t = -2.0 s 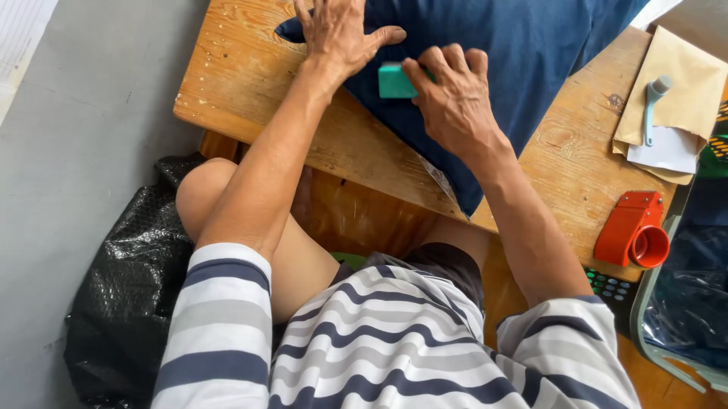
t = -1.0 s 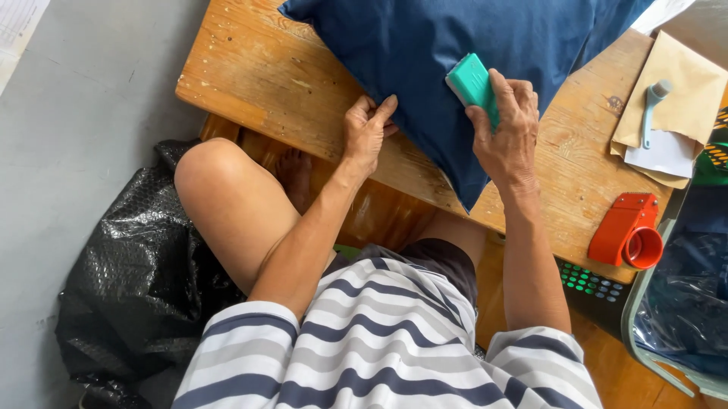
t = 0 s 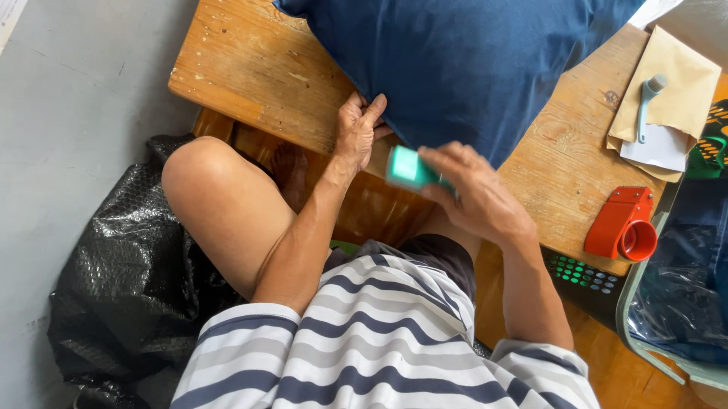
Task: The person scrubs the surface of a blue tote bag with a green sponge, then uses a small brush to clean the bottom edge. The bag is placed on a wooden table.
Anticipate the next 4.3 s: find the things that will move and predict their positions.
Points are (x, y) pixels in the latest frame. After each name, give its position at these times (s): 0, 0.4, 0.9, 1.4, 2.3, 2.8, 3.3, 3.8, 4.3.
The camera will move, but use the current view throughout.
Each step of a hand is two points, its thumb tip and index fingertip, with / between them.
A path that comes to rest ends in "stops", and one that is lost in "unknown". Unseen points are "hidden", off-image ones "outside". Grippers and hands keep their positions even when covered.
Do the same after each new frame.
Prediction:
stuffed navy blue tote bag: (466, 25) (464, 28) (462, 34) (466, 36) (466, 36) (466, 36) (466, 36) (465, 27) outside
teal green scrub brush: (419, 170) (437, 168) (486, 52) (473, 47) (474, 46) (472, 46) (472, 46) (420, 86) (407, 136)
left hand: (385, 92)/(380, 100) (386, 90)/(382, 99) (387, 97)/(380, 107) (449, 150)/(434, 150) (453, 152)/(422, 152) (448, 142)/(426, 144) (448, 147)/(429, 147) (380, 82)/(375, 99) (370, 90)/(367, 102)
right hand: (422, 189)/(416, 153) (437, 187)/(440, 159) (478, 72)/(519, 27) (463, 63)/(487, 24) (463, 64)/(490, 27) (462, 66)/(488, 25) (463, 64)/(490, 24) (430, 91)/(415, 70) (417, 149)/(402, 112)

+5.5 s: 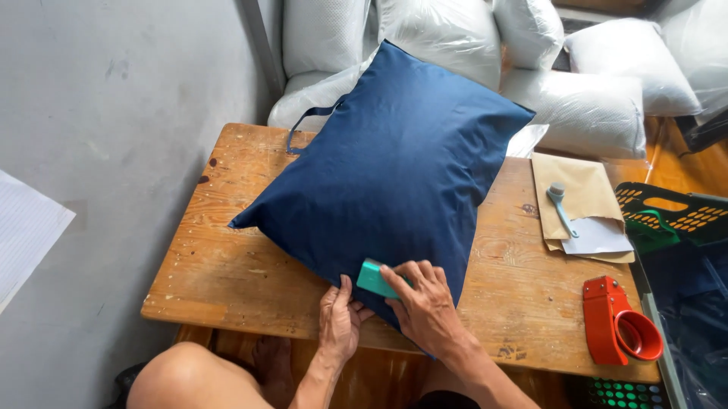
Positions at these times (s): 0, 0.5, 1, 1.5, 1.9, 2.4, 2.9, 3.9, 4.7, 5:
teal green scrub brush: (384, 281) (382, 269) (383, 326) (388, 320) (421, 264) (420, 266) stops
left hand: (344, 275)/(359, 269) (346, 272)/(366, 270) (345, 276)/(339, 303) (343, 276)/(359, 284) (349, 290)/(344, 282) (366, 286)/(357, 284) (353, 294)/(350, 290) (368, 285)/(367, 276) (344, 360)/(337, 367) (392, 361)/(383, 385)
right hand: (388, 294)/(382, 268) (384, 284)/(387, 252) (390, 346)/(374, 308) (391, 342)/(385, 300) (418, 280)/(435, 250) (413, 281)/(431, 250) stops

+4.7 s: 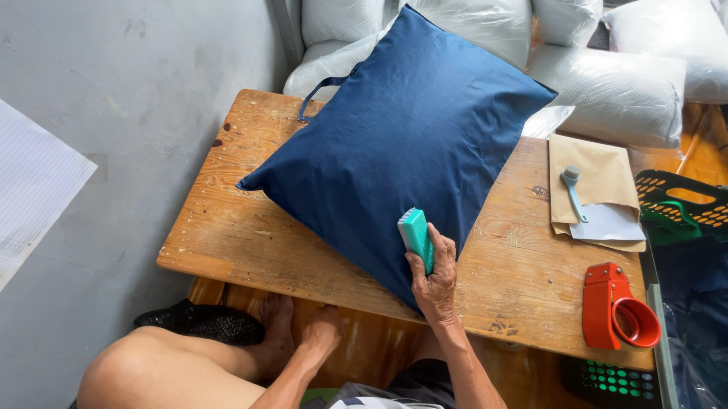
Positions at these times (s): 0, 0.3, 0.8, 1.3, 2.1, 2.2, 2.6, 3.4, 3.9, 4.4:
stuffed navy blue tote bag: (404, 150) (404, 150) (398, 151) (396, 154) (398, 155) (396, 155) (396, 156) (399, 149) (415, 165) (414, 167)
teal green scrub brush: (416, 239) (415, 238) (355, 239) (414, 303) (406, 307) (410, 329) (427, 236) (399, 282) (474, 282) (368, 210)
left hand: (343, 324)/(336, 329) (384, 324)/(374, 346) (343, 248)/(344, 252) (351, 250)/(361, 252) (360, 255)/(368, 249) (361, 256)/(368, 255) (396, 264)/(405, 266) (387, 279)/(393, 284) (445, 282)/(457, 289) (332, 230)/(339, 230)
right hand: (412, 253)/(431, 226) (409, 253)/(429, 225) (372, 246)/(354, 227) (427, 317)/(412, 286) (418, 322)/(401, 296) (422, 345)/(403, 317) (421, 249)/(428, 221) (403, 296)/(404, 267) (467, 300)/(490, 273) (365, 230)/(378, 201)

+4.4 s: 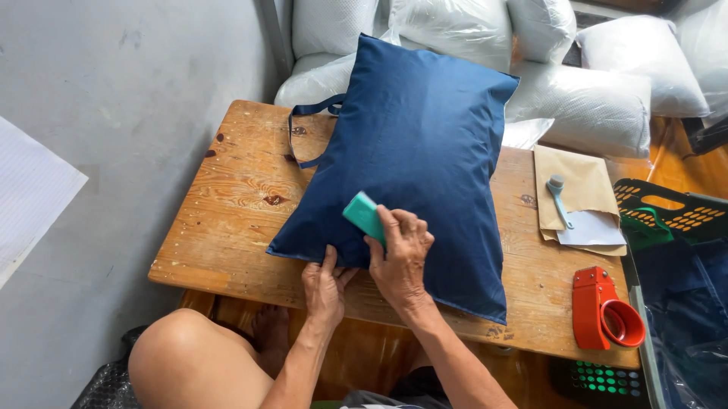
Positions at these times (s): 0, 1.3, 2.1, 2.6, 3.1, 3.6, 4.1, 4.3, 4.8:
teal green scrub brush: (369, 218) (347, 281) (358, 276) (402, 206) (347, 301) (327, 262) (295, 333) (370, 234) (361, 276)
left hand: (332, 239)/(338, 239) (322, 250)/(325, 268) (360, 300)/(374, 302) (371, 185)/(380, 173) (375, 191)/(379, 189) (373, 167)/(377, 194) (379, 203)/(379, 194) (376, 193)/(380, 193) (409, 231)/(413, 169)
right hand: (365, 238)/(379, 209) (352, 298)/(349, 267) (362, 290)/(356, 258) (399, 222)/(414, 190) (351, 318)/(340, 288) (325, 281)/(327, 249) (308, 344)/(290, 315) (380, 251)/(377, 211) (363, 292)/(358, 263)

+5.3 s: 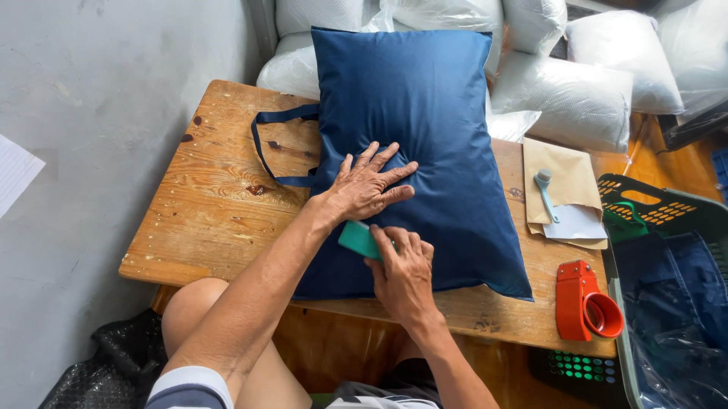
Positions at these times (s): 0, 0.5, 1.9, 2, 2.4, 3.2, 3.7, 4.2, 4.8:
teal green scrub brush: (364, 242) (317, 324) (434, 225) (432, 241) (428, 305) (453, 105) (462, 273) (478, 132) (470, 219)
left hand: (413, 191)/(416, 164) (407, 185)/(414, 166) (411, 198)/(418, 165) (411, 198)/(420, 165) (410, 200)/(417, 163) (416, 216)/(412, 171) (414, 220)/(410, 174) (412, 219)/(409, 174) (413, 239)/(405, 187)
right hand: (369, 256)/(372, 227) (331, 334)/(309, 309) (437, 241)/(433, 213) (433, 258)/(431, 231) (437, 321)/(424, 293) (458, 119)/(455, 88) (476, 284)/(454, 256) (479, 150)/(477, 116) (475, 239)/(467, 200)

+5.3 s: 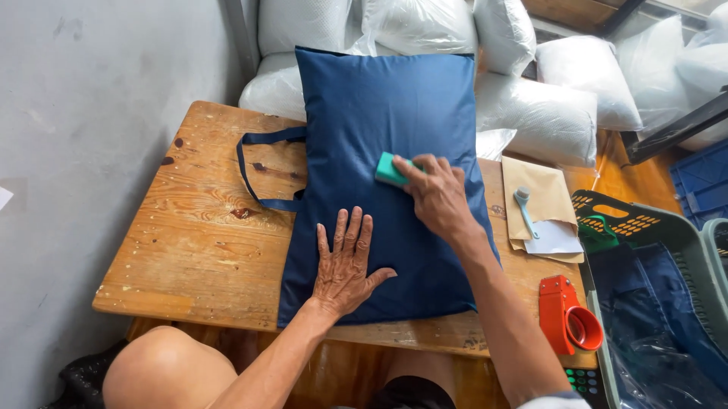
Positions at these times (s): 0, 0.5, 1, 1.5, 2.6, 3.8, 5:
teal green scrub brush: (399, 172) (397, 275) (379, 136) (339, 285) (315, 161) (342, 154) (450, 231)
left hand: (397, 274)/(371, 218) (358, 270)/(297, 227) (361, 276)/(292, 243) (323, 291)/(279, 250) (305, 296)/(268, 254) (300, 297)/(267, 256) (340, 243)/(324, 253)
right hand: (407, 185)/(395, 159) (414, 285)/(391, 269) (384, 150)/(377, 125) (366, 295)/(324, 281) (326, 167)/(321, 161) (356, 168)/(349, 148) (447, 245)/(464, 218)

